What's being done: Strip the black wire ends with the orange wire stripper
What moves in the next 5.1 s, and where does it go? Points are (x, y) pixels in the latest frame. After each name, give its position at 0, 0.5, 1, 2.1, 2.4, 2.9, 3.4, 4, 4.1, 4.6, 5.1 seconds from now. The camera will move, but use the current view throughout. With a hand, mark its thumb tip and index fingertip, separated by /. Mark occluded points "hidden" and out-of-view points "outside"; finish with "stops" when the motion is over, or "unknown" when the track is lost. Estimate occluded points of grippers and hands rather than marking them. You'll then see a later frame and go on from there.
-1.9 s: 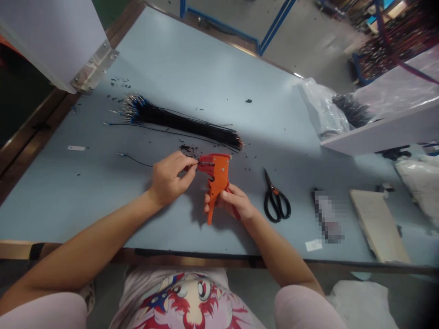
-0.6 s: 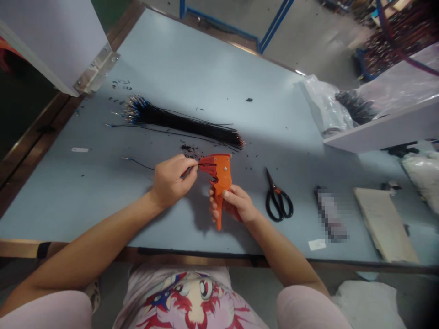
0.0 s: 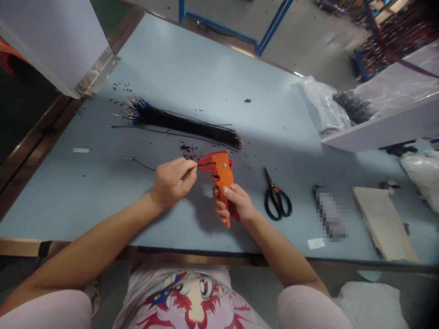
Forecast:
orange wire stripper: (224, 178) (238, 166) (237, 170) (221, 176) (230, 170) (224, 180) (227, 182) (225, 185) stops
single black wire: (159, 172) (153, 167) (171, 177) (158, 169) (160, 170) (159, 168) (178, 178) (177, 179) stops
left hand: (195, 167)/(197, 170) (189, 159)/(190, 161) (208, 190)/(207, 190) (194, 169)/(197, 168) (192, 164)/(196, 163) (193, 164)/(194, 165) (207, 186)/(210, 186) (209, 184)/(214, 184) (209, 184)/(214, 184) (211, 185)/(215, 182) (213, 184)/(215, 179)
right hand: (221, 189)/(216, 195) (239, 172)/(227, 175) (220, 187)/(221, 178) (221, 192)/(213, 181) (226, 191)/(217, 177) (229, 199)/(212, 191) (234, 204)/(215, 194) (230, 201)/(216, 198) (230, 200)/(216, 198) (228, 199)/(217, 200) (225, 193)/(218, 199)

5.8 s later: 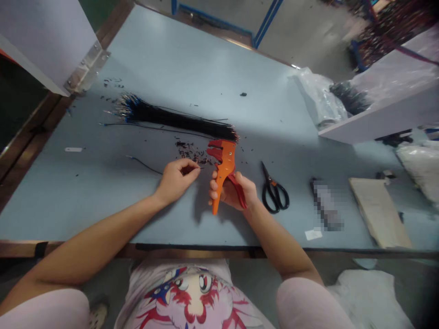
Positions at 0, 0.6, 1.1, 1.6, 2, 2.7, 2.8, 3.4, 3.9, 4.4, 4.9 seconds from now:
orange wire stripper: (226, 168) (228, 164) (279, 148) (272, 151) (235, 151) (220, 177) (221, 178) (221, 179) (222, 181) (226, 180) (229, 171)
single black wire: (163, 175) (129, 158) (141, 168) (147, 165) (151, 164) (152, 161) (155, 162) (156, 167) (158, 168) (158, 169) (152, 165)
left hand: (200, 170)/(199, 171) (167, 150)/(168, 149) (180, 158)/(182, 158) (182, 155)/(184, 152) (185, 157)/(186, 157) (188, 161)/(189, 161) (189, 163)/(190, 163) (194, 165)/(195, 166) (194, 167)/(196, 167) (195, 168)/(195, 171) (189, 162)/(191, 162)
right hand: (236, 172)/(217, 176) (231, 175)/(217, 170) (269, 152)/(265, 149) (259, 157)/(257, 151) (229, 153)/(229, 149) (216, 195)/(207, 188) (217, 195)/(207, 190) (219, 193)/(210, 195) (220, 193)/(212, 198) (223, 192)/(218, 200) (228, 186)/(216, 181)

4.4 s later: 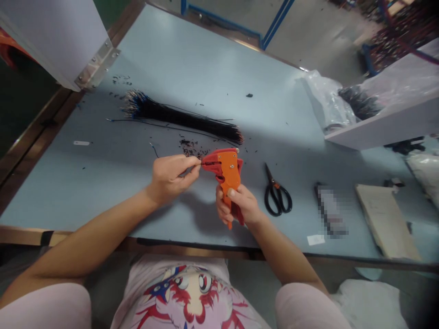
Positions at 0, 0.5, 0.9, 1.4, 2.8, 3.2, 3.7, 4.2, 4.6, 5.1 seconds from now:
orange wire stripper: (230, 178) (233, 170) (228, 170) (225, 178) (226, 177) (224, 177) (238, 167) (225, 171) (222, 175) (218, 194)
single black wire: (163, 164) (158, 160) (158, 159) (163, 162) (165, 163) (165, 162) (158, 159) (157, 158) (152, 155) (150, 155)
left hand: (199, 165)/(199, 168) (194, 158)/(195, 159) (194, 158)/(196, 158) (198, 164)/(200, 164) (198, 163)/(200, 165) (197, 163)/(199, 165) (192, 156)/(194, 156) (193, 161)/(195, 158) (189, 154)/(191, 152) (187, 153)/(189, 151)
right hand: (227, 191)/(221, 199) (231, 184)/(220, 180) (224, 188)/(218, 181) (224, 197)/(214, 192) (223, 190)/(218, 196) (220, 187)/(218, 195) (234, 175)/(226, 177) (221, 186)/(216, 180) (225, 183)/(216, 182) (222, 207)/(214, 203)

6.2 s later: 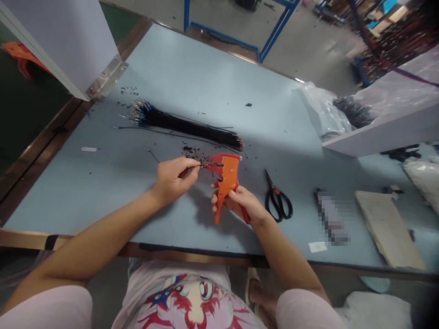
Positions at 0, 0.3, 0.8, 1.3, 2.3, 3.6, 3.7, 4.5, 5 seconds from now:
right hand: (229, 192)/(214, 187) (227, 200)/(214, 197) (226, 199)/(216, 200) (226, 199)/(218, 202) (230, 189)/(219, 189) (225, 197)/(218, 201) (225, 196)/(218, 202) (227, 192)/(224, 201) (232, 187)/(223, 187)

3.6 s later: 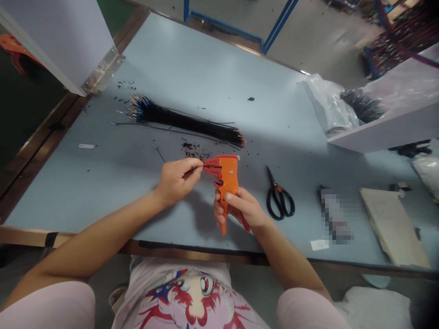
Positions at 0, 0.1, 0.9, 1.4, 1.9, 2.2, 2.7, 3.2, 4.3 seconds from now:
orange wire stripper: (228, 184) (228, 184) (231, 182) (232, 176) (226, 179) (226, 169) (217, 189) (228, 176) (227, 181)
single black wire: (169, 167) (169, 167) (169, 168) (165, 166) (155, 160) (154, 159) (150, 159) (158, 161) (166, 167)
left hand: (200, 169)/(203, 169) (200, 169)/(203, 169) (200, 169)/(204, 169) (197, 165)/(200, 164) (190, 158)/(193, 156) (190, 157)/(192, 155) (186, 153)/(189, 150) (190, 158)/(192, 155) (200, 167)/(201, 166)
right hand: (224, 195)/(217, 199) (225, 194)/(218, 200) (226, 190)/(224, 200) (232, 185)/(223, 185) (231, 205)/(219, 184) (230, 198)/(219, 174) (222, 203)/(212, 194) (227, 194)/(214, 185) (225, 194)/(216, 195)

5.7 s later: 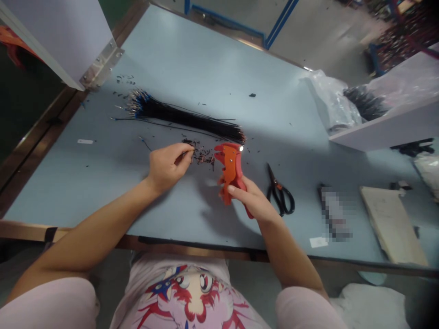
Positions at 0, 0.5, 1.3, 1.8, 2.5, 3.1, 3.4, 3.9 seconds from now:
orange wire stripper: (232, 170) (217, 185) (232, 174) (230, 174) (224, 180) (226, 179) stops
single black wire: (156, 157) (155, 156) (158, 155) (161, 158) (165, 161) stops
left hand: (191, 153)/(193, 150) (190, 152)/(192, 150) (185, 152)/(185, 149) (193, 158)/(196, 155) (198, 164)/(201, 162) stops
right hand: (226, 187)/(222, 181) (222, 199)/(212, 190) (242, 209)/(218, 183) (228, 191)/(216, 182) (222, 195)/(213, 192) (223, 193)/(216, 193) stops

